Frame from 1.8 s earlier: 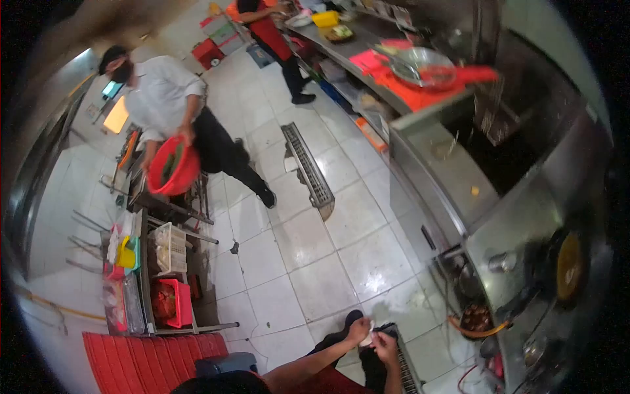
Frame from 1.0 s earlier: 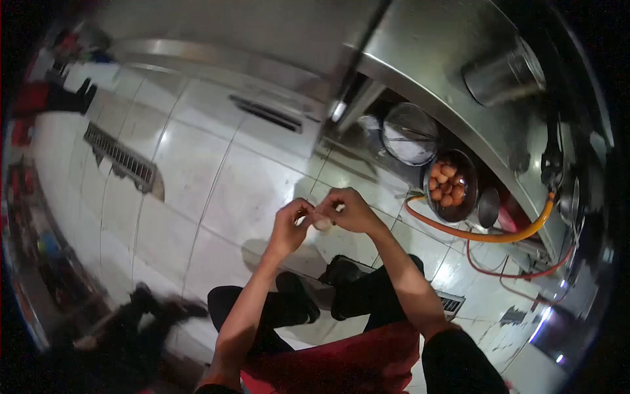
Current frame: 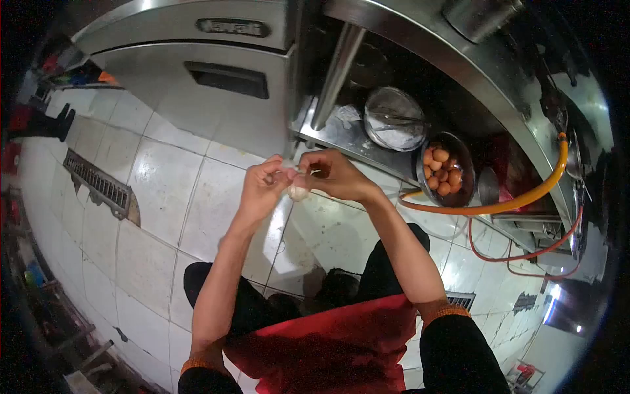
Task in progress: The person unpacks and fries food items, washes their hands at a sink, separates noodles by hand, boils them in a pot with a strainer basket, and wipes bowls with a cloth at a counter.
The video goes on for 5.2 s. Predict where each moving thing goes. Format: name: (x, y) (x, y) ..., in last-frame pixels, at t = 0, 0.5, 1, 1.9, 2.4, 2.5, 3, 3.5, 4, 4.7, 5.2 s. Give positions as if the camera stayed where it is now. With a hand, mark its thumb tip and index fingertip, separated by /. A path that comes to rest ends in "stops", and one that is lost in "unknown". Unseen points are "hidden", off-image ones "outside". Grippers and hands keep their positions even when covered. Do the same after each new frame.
small clear plastic bag: (298, 188) (284, 190) (279, 196) (285, 162) (289, 163) (290, 162) (286, 159) (282, 164) (279, 173) (284, 175) (280, 179)
white raw food pieces: (298, 192) (287, 194) (274, 192) (289, 160) (291, 162) (292, 161) (286, 161) (279, 163) (272, 170) (280, 167) (277, 172)
left hand: (294, 177)/(296, 173) (274, 166)/(282, 176) (288, 194)/(293, 197) (290, 164)/(279, 152) (287, 154)/(288, 152) (286, 155)/(288, 152) (290, 157)/(289, 154) (286, 165)/(280, 155) (285, 166)/(283, 162) (287, 178)/(287, 164) (282, 168)/(281, 164)
right hand: (295, 182)/(309, 184) (292, 208)/(304, 189) (284, 215)/(291, 197) (306, 161)/(304, 158) (304, 163)/(316, 159) (307, 162)/(321, 159) (318, 166)/(324, 152) (300, 168)/(300, 151) (298, 166)/(298, 150) (301, 162)/(295, 158) (297, 164)/(290, 152)

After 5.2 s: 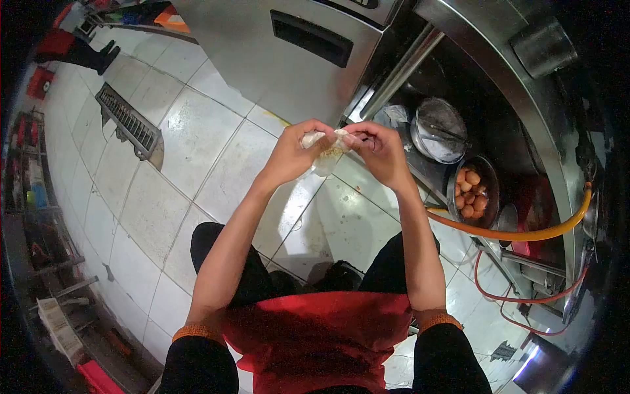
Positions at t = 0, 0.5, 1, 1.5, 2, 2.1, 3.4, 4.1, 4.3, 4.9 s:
small clear plastic bag: (328, 151) (320, 143) (321, 154) (322, 142) (343, 140) (340, 139) (324, 139) (343, 135) (340, 142) (347, 150)
white raw food pieces: (327, 144) (316, 142) (331, 139) (318, 138) (342, 137) (340, 135) (325, 137) (344, 132) (341, 138) (354, 140)
left hand: (334, 140)/(332, 137) (339, 146)/(335, 139) (333, 142)/(333, 141) (331, 139)/(329, 133) (351, 144)/(353, 132) (348, 141)/(351, 129) (337, 140)/(337, 129) (341, 131)/(344, 121) (341, 140)/(342, 126) (346, 146)/(343, 129)
right hand: (348, 141)/(344, 127) (350, 135)/(347, 128) (342, 151)/(342, 127) (431, 133)/(433, 130) (359, 147)/(358, 133) (356, 149)/(356, 135) (437, 126)/(435, 122) (346, 149)/(349, 128) (352, 145)/(352, 125) (357, 143)/(357, 126)

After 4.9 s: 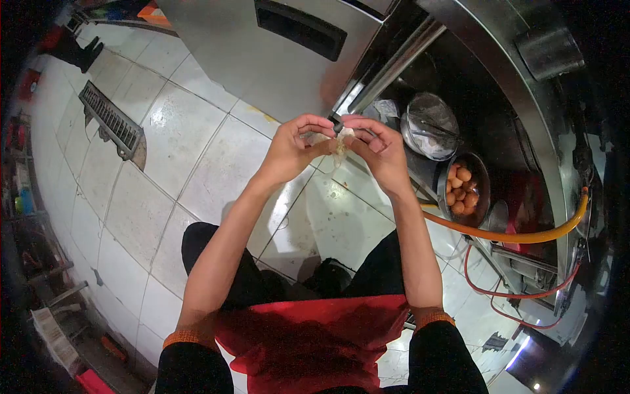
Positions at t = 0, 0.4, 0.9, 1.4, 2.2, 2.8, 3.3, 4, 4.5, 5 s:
small clear plastic bag: (336, 150) (311, 139) (298, 142) (311, 139) (319, 134) (321, 142) (328, 141) (328, 144) (331, 151) (311, 145)
white raw food pieces: (343, 140) (373, 121) (451, 139) (427, 131) (323, 134) (322, 143) (331, 140) (330, 147) (346, 156) (394, 147)
left hand: (334, 146)/(332, 128) (333, 149)/(331, 136) (319, 148)/(316, 137) (330, 149)/(328, 137) (324, 139)/(322, 113) (321, 146)/(322, 126) (321, 148)/(314, 144) (321, 144)/(329, 127) (332, 154)/(338, 140) (328, 144)/(329, 143)
right hand: (346, 143)/(346, 125) (375, 123)/(373, 111) (446, 134)/(446, 132) (427, 135)/(432, 130) (332, 144)/(334, 130) (335, 151)/(330, 136) (341, 147)/(337, 143) (343, 149)/(339, 145) (340, 150)/(332, 149) (439, 136)/(439, 138)

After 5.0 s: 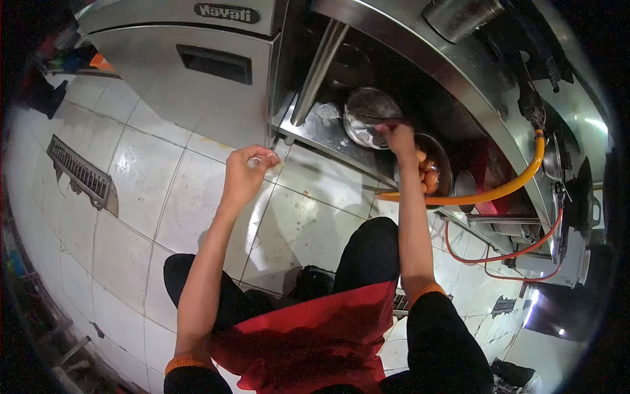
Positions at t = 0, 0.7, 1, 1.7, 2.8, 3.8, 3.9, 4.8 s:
small clear plastic bag: (256, 162) (318, 167) hidden hidden hidden hidden hidden hidden
white raw food pieces: (323, 145) (370, 130) (372, 119) (369, 131) (366, 132) (355, 124) stops
left hand: (271, 157)/(272, 156) (321, 175)/(313, 149) (311, 171)/(301, 140) (301, 176)/(294, 152) (281, 172)/(276, 156) (278, 174)/(274, 156) (279, 176)/(276, 158) (281, 179)/(278, 161)
right hand: (382, 125)/(383, 127) (323, 164)/(316, 161) (377, 118)/(376, 119) (373, 134)/(375, 124) (366, 140)/(367, 129) (361, 132)/(360, 121) (359, 129)/(358, 117) (357, 132)/(361, 124)

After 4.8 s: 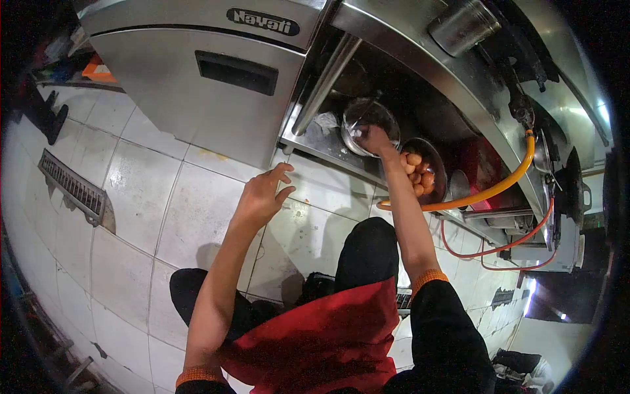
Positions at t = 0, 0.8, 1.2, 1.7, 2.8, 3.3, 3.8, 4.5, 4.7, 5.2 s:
white raw food pieces: (357, 133) (359, 137) (357, 137) (361, 141) (365, 145) (376, 144) (367, 148) (380, 148) (381, 149) hidden
left hand: (292, 188)/(289, 170) (294, 188)/(291, 170) (296, 187)/(294, 169) (295, 188)/(292, 170) (291, 187)/(289, 168) (291, 188)/(288, 170) (289, 188)/(288, 171) (288, 191)/(287, 173) (282, 199)/(281, 185) (168, 361)/(195, 362)
right hand: (356, 139)/(359, 131) (356, 143)/(363, 135) (357, 145)/(357, 135) (364, 150)/(363, 140) (368, 147)/(366, 140) (378, 152)/(374, 146) (369, 153)/(370, 148) (381, 150)/(381, 145) (382, 152)/(386, 144) (455, 259)/(443, 249)

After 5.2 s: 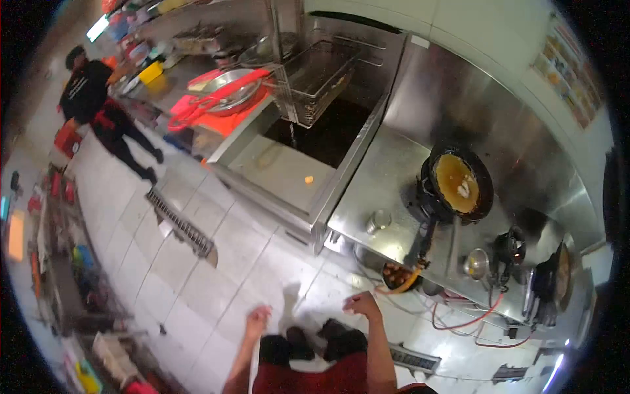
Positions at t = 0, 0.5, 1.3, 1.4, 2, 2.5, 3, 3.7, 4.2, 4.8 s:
small clear plastic bag: hidden hidden hidden hidden hidden hidden (235, 132) (364, 375) outside outside
white raw food pieces: hidden hidden (340, 128) (318, 138) (318, 138) (318, 138) (318, 138) (318, 138) hidden hidden
wire fryer basket with red handle: (313, 84) (313, 84) (318, 78) (319, 80) (320, 92) (326, 103) (317, 118) stops
left hand: (264, 309)/(269, 312) (189, 84)/(218, 106) (246, 158)/(228, 152) (244, 170)/(233, 163) (259, 175)/(253, 168) (274, 171)/(271, 165) (249, 131)/(241, 135) outside outside (334, 306)/(333, 296)
right hand: (344, 305)/(346, 303) (383, 291)/(383, 279) (308, 67)/(317, 59) (310, 42)/(316, 37) (367, 201)/(365, 191) (341, 246)/(340, 245) outside (374, 380)/(361, 360) outside outside

